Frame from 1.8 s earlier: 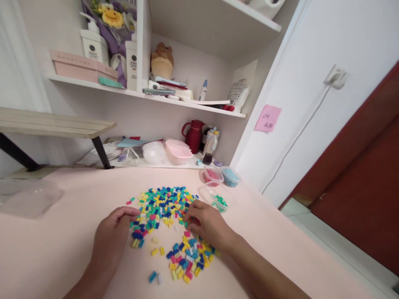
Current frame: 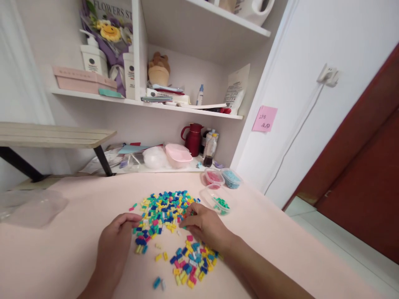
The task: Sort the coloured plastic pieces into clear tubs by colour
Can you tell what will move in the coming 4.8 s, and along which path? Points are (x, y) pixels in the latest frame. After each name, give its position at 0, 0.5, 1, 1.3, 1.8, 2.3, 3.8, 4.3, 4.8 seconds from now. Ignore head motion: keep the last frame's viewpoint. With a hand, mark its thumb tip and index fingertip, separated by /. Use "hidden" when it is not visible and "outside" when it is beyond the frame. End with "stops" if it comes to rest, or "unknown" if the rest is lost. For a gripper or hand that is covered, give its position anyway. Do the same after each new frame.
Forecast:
small green plastic piece: (181, 223) (213, 195) hidden hidden hidden hidden hidden hidden hidden
small green plastic piece: hidden hidden hidden hidden (193, 220) (208, 205) hidden hidden hidden
left hand: (131, 223)/(139, 221) (131, 222)/(138, 220) (132, 222)/(138, 219) (130, 221)/(138, 219) (130, 222)/(137, 219) (129, 221)/(138, 219) (124, 212)/(131, 211) (121, 210)/(126, 203) unknown
right hand: (189, 228)/(180, 228) (215, 196)/(214, 196) (207, 210)/(199, 209) (201, 222)/(191, 220) (201, 225)/(194, 223) (213, 207)/(211, 207) (247, 256)/(241, 225) (242, 252)/(237, 224) (239, 253)/(234, 225)

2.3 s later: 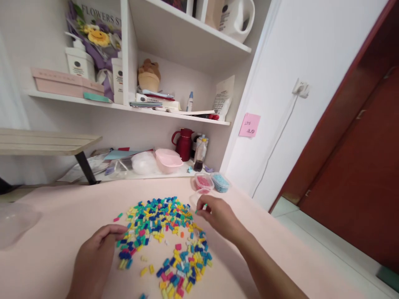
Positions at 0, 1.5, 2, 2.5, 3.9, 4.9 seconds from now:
left hand: (112, 234)/(123, 231) (107, 224)/(116, 222) (103, 222)/(109, 214) unknown
right hand: (201, 213)/(199, 213) (235, 262)/(229, 230) (230, 258)/(225, 230) (227, 259)/(223, 230) (188, 224)/(180, 226) (184, 224)/(175, 219)

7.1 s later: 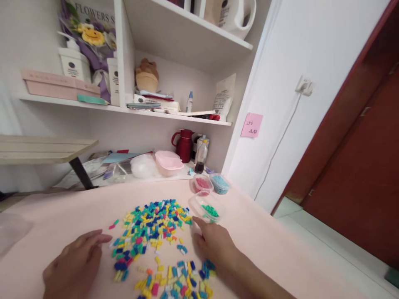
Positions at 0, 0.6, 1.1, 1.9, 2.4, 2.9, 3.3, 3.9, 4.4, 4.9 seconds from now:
small green plastic piece: hidden hidden hidden hidden hidden (184, 242) (196, 224) hidden hidden hidden
right hand: (199, 237)/(193, 220) (194, 235)/(184, 225) (193, 241)/(185, 235) (196, 242)/(189, 239) (215, 205)/(209, 199) (191, 243)/(182, 243) (199, 225)/(195, 225) (188, 235)/(179, 228) (179, 253)/(169, 248) (157, 282)/(151, 238)

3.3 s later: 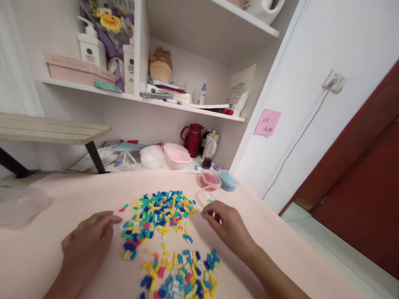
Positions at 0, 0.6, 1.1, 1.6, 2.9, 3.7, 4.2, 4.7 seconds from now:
right hand: (206, 216)/(202, 216) (196, 224)/(186, 217) (186, 241)/(175, 234) (164, 264)/(158, 223) (167, 239)/(151, 233) (173, 232)/(162, 236) (172, 230)/(160, 232) (173, 231)/(164, 229)

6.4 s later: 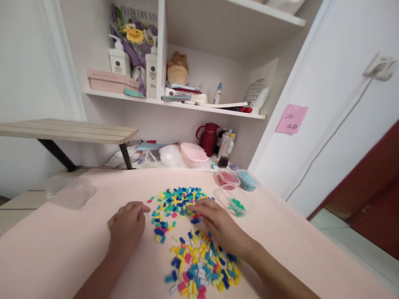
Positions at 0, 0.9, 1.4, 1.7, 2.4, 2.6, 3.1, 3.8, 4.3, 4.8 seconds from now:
small green plastic piece: hidden (186, 228) (186, 226) (221, 188) hidden hidden hidden hidden hidden hidden
small green plastic piece: hidden hidden hidden hidden hidden hidden hidden (169, 226) (170, 227) (238, 188)
right hand: (204, 216)/(188, 210) (192, 224)/(182, 224) (190, 227)/(185, 228) (224, 190)/(222, 191) (216, 202)/(205, 199) (212, 208)/(200, 206) (177, 235)/(155, 224) (177, 224)/(171, 224) (176, 225)/(171, 227) (240, 189)/(237, 190)

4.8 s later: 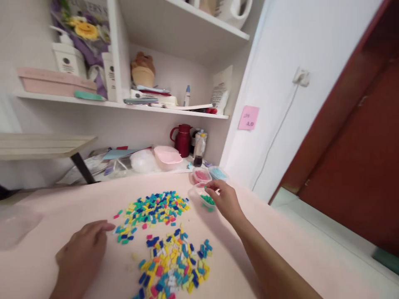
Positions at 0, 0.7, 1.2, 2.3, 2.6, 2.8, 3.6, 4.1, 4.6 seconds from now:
right hand: (207, 189)/(205, 190) (187, 212)/(176, 209) (183, 219)/(172, 215) (183, 224)/(172, 217) (181, 233)/(166, 235) (184, 224)/(170, 224) (180, 223)/(176, 222) (216, 188)/(211, 181) (191, 214)/(183, 211)

